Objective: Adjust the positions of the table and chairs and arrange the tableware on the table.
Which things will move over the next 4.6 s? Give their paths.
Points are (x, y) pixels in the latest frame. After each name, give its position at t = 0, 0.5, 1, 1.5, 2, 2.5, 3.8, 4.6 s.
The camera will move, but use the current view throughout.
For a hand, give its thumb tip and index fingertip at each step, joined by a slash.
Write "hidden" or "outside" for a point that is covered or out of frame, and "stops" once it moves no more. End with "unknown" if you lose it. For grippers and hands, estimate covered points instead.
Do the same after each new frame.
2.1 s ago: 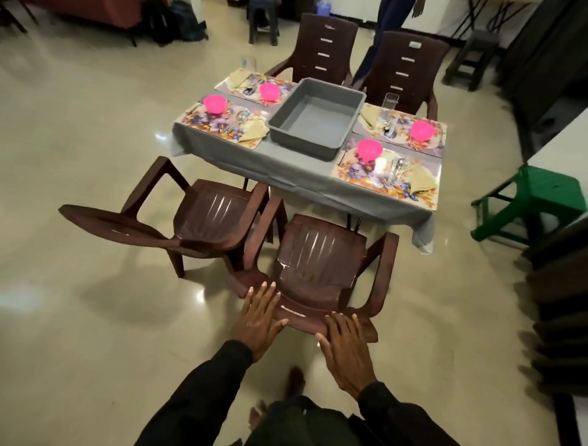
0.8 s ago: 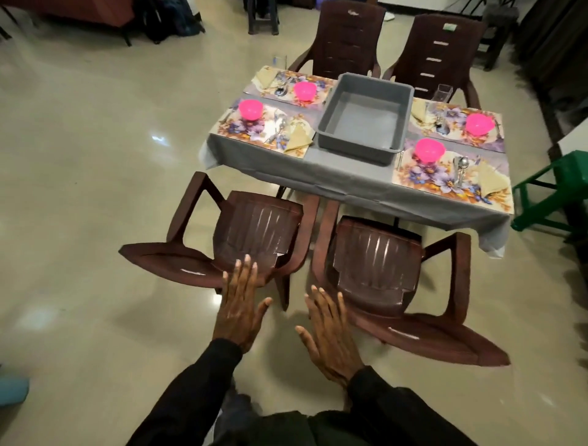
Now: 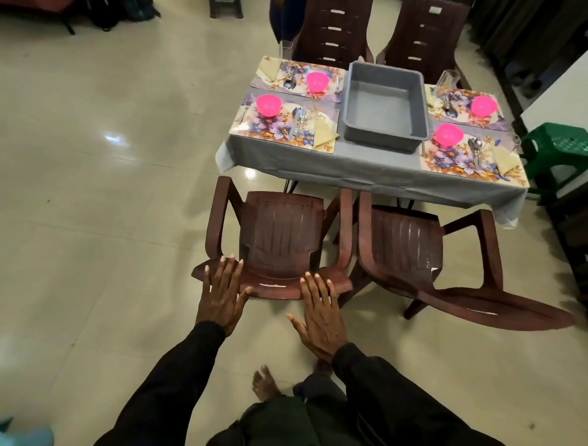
left hand: (245, 286)/(237, 264) (238, 277)/(233, 254) (233, 275)/(229, 254) (234, 275)/(228, 253) (281, 292)/(275, 269) (336, 314)/(325, 287) (550, 301)/(521, 279) outside
right hand: (289, 312)/(305, 280) (277, 306)/(298, 273) (274, 304)/(295, 272) (277, 304)/(294, 271) (315, 308)/(328, 279) (363, 317)/(370, 287) (572, 311)/(564, 292) outside

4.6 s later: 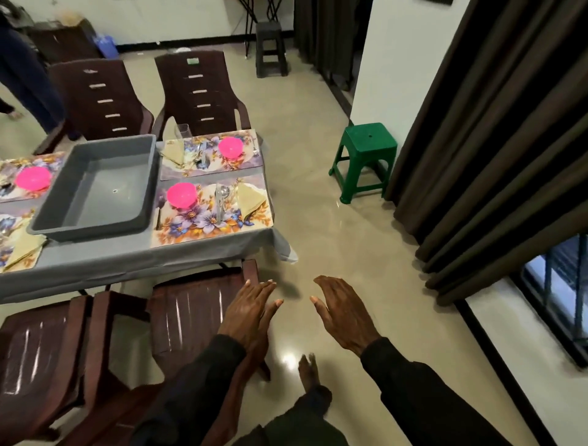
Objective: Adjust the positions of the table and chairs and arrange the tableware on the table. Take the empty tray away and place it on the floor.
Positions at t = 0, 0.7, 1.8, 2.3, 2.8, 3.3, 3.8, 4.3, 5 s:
gray plastic tray: (99, 187) (99, 187) (99, 187) (111, 183) (112, 186) (102, 185) (183, 205) (358, 177) (403, 124)
left hand: (277, 300)/(274, 284) (278, 203)/(270, 192) (134, 180)/(132, 188) (94, 220)/(106, 223) (80, 214)/(89, 215) (84, 208)/(94, 204) (254, 209)/(256, 211) (447, 138)/(435, 139) (419, 76)/(415, 88)
right hand: (315, 298)/(317, 283) (309, 180)/(305, 175) (167, 109)/(162, 112) (119, 121)/(122, 124) (116, 136)/(121, 129) (99, 125)/(110, 129) (129, 142)/(138, 140) (284, 163)/(281, 155) (401, 147)/(392, 143)

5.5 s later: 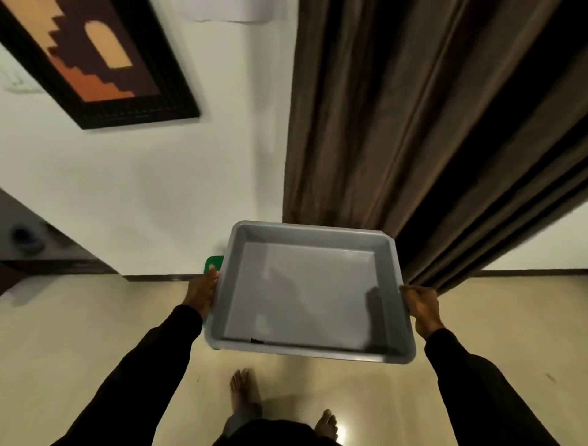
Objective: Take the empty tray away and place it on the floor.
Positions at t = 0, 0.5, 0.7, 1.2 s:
gray plastic tray: (310, 292) (226, 284) (221, 277) (224, 268)
left hand: (218, 266)/(228, 278) (155, 276)/(165, 287) (158, 273)/(167, 284) (166, 267)/(175, 275)
right hand: (402, 293)/(398, 300) (300, 285)/(299, 289) (288, 282)/(287, 282) (280, 277)/(280, 275)

